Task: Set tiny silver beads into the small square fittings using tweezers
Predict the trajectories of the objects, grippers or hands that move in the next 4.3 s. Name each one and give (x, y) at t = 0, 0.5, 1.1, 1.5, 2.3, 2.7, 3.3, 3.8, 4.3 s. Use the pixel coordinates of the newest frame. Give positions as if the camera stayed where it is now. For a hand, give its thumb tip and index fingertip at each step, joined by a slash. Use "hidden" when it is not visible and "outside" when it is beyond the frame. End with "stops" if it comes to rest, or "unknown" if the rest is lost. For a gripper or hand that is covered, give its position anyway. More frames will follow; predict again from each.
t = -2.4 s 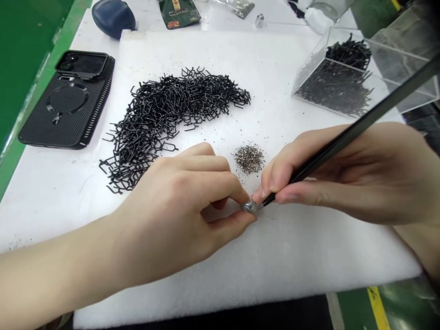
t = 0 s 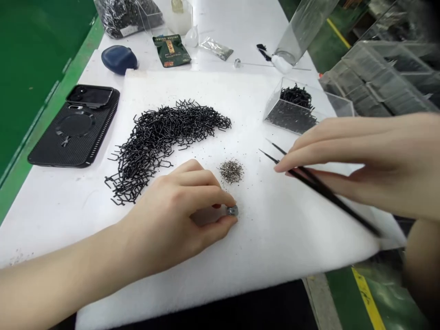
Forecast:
black tweezers: (320, 188) (296, 207) stops
small square silver fitting: (232, 211) (230, 202) (215, 162) (214, 155) (215, 154) (217, 156) (220, 163) stops
small bent black piece: hidden (280, 162) (242, 120) (234, 150) (236, 154) (236, 155) (241, 165) (240, 166) (240, 162)
left hand: (225, 207)/(233, 210) (222, 203)/(234, 205) (225, 193)/(230, 150) (241, 163)/(222, 147) (244, 156)/(221, 145) (241, 170)/(223, 147) (245, 182)/(218, 160) (244, 186)/(216, 161) (244, 188)/(217, 158)
right hand: (292, 179)/(274, 187) (280, 165)/(269, 167) (230, 134)/(245, 102) (236, 151)/(227, 161) (232, 160)/(254, 135) (233, 160)/(253, 140) (239, 167)/(253, 159) (236, 168)/(251, 165) (234, 168)/(252, 156)

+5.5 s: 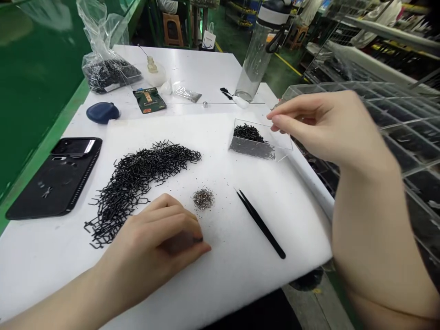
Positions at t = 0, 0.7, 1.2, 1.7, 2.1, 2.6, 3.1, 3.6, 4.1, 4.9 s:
black tweezers: (261, 224) (292, 125) (248, 175) (251, 175) (253, 177) (244, 180) (245, 193) (244, 194) (242, 189) (242, 195)
small square silver fitting: hidden (203, 240) (204, 236) (204, 235) (205, 235) (205, 233) stops
left hand: (198, 236)/(197, 244) (199, 237)/(203, 243) (200, 232)/(205, 239) (201, 230)/(196, 247) (201, 230)/(199, 245) (204, 229)/(203, 237) (203, 230)/(202, 241) (203, 228)/(200, 247) (199, 240)/(194, 268) (202, 234)/(195, 257)
right hand: (268, 122)/(265, 129) (251, 126)/(254, 132) (209, 188)/(203, 191) (211, 201)/(212, 198) (212, 202)/(214, 200) (208, 211)/(214, 211) (206, 233)/(209, 234) (208, 230)/(211, 234) (206, 227)/(210, 228) (207, 232)/(208, 236)

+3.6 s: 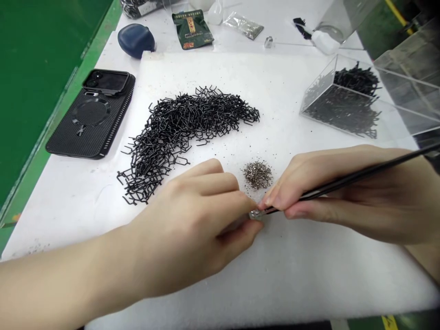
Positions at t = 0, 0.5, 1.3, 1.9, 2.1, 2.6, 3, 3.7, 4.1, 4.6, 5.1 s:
black tweezers: (351, 178) (359, 168) (353, 179) (356, 172) (357, 169) (383, 139) (381, 130) (382, 146) (377, 144) (376, 146) (378, 135)
left hand: (255, 209)/(244, 229) (248, 223)/(234, 251) (251, 216)/(235, 238) (253, 217)/(239, 235) (251, 217)/(238, 232) (253, 212)/(232, 230) (257, 221)/(252, 211) (249, 207)/(242, 220) (249, 207)/(240, 220) (251, 209)/(239, 223) (254, 210)/(241, 222)
right hand: (268, 215)/(281, 224) (268, 211)/(280, 216) (268, 218)/(276, 226) (268, 208)/(281, 219) (269, 222)/(283, 223) (276, 179)/(297, 187) (275, 180)/(281, 181) (278, 184)/(281, 188) (276, 182)/(279, 183) (276, 180)/(280, 180) (278, 175)/(282, 178)

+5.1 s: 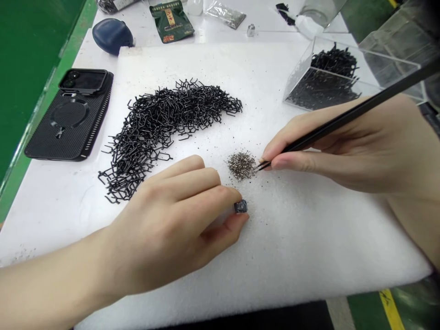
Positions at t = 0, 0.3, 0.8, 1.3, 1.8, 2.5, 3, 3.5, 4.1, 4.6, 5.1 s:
black tweezers: (349, 115) (346, 124) (340, 132) (337, 130) (338, 129) (344, 122) (344, 120) (341, 120) (318, 152) (315, 165) (315, 163)
left hand: (236, 201)/(227, 215) (237, 199)/(226, 212) (234, 198)/(226, 215) (234, 197)/(226, 216) (233, 200)/(226, 216) (234, 199)/(227, 216) (241, 203)/(237, 213) (235, 201)/(227, 212) (238, 198)/(231, 209) (238, 200)/(230, 208) (237, 203)/(230, 212)
right hand: (259, 165)/(263, 167) (262, 166)/(262, 169) (262, 170)/(264, 171) (261, 167)/(264, 167) (260, 169)/(264, 168) (260, 166)/(265, 162) (260, 165)/(261, 164) (261, 162)/(262, 161) (251, 199)/(258, 202) (255, 205)/(253, 204) (257, 206)/(254, 206)

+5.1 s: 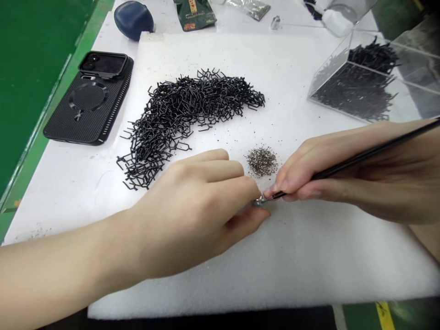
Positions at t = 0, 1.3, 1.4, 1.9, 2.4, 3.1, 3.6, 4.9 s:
black tweezers: (356, 159) (357, 164) (359, 164) (361, 155) (364, 154) (362, 148) (360, 151) (363, 168)
left hand: (256, 198)/(246, 207) (257, 198)/(246, 206) (256, 195)/(247, 204) (257, 195)/(246, 207) (261, 195)/(260, 201) (256, 195)/(247, 203) (256, 196)/(248, 205) (258, 197)/(246, 208)
right hand: (278, 202)/(282, 200) (281, 207)/(279, 208) (281, 204)/(282, 208) (275, 198)/(283, 200) (274, 193)/(284, 199) (278, 200)/(287, 203) (278, 201)/(285, 202) (282, 211)/(279, 212)

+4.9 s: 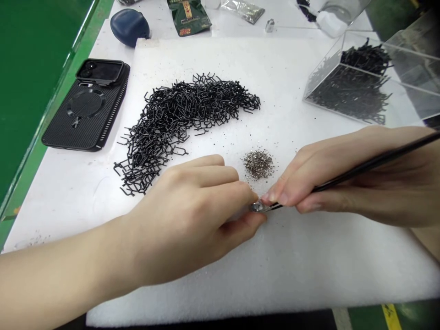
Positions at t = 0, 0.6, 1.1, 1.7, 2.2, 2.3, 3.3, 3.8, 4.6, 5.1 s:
black tweezers: (357, 171) (363, 195) (357, 205) (354, 169) (358, 167) (356, 167) (354, 168) (356, 166) (357, 201) (357, 201)
left hand: (255, 200)/(244, 212) (256, 199)/(240, 211) (254, 201)/(240, 213) (258, 203)/(238, 213) (262, 206)/(239, 216) (258, 205)/(238, 215) (266, 205)/(256, 204) (256, 201)/(240, 213) (252, 199)/(252, 198) (257, 201)/(261, 203)
right hand: (280, 215)/(276, 216) (292, 226)/(288, 239) (289, 222)/(278, 242) (281, 211)/(280, 213) (276, 211)/(275, 210) (275, 210)/(272, 211) (272, 207)/(273, 213) (275, 207)/(280, 213) (381, 158)/(329, 166) (254, 107)/(245, 116)

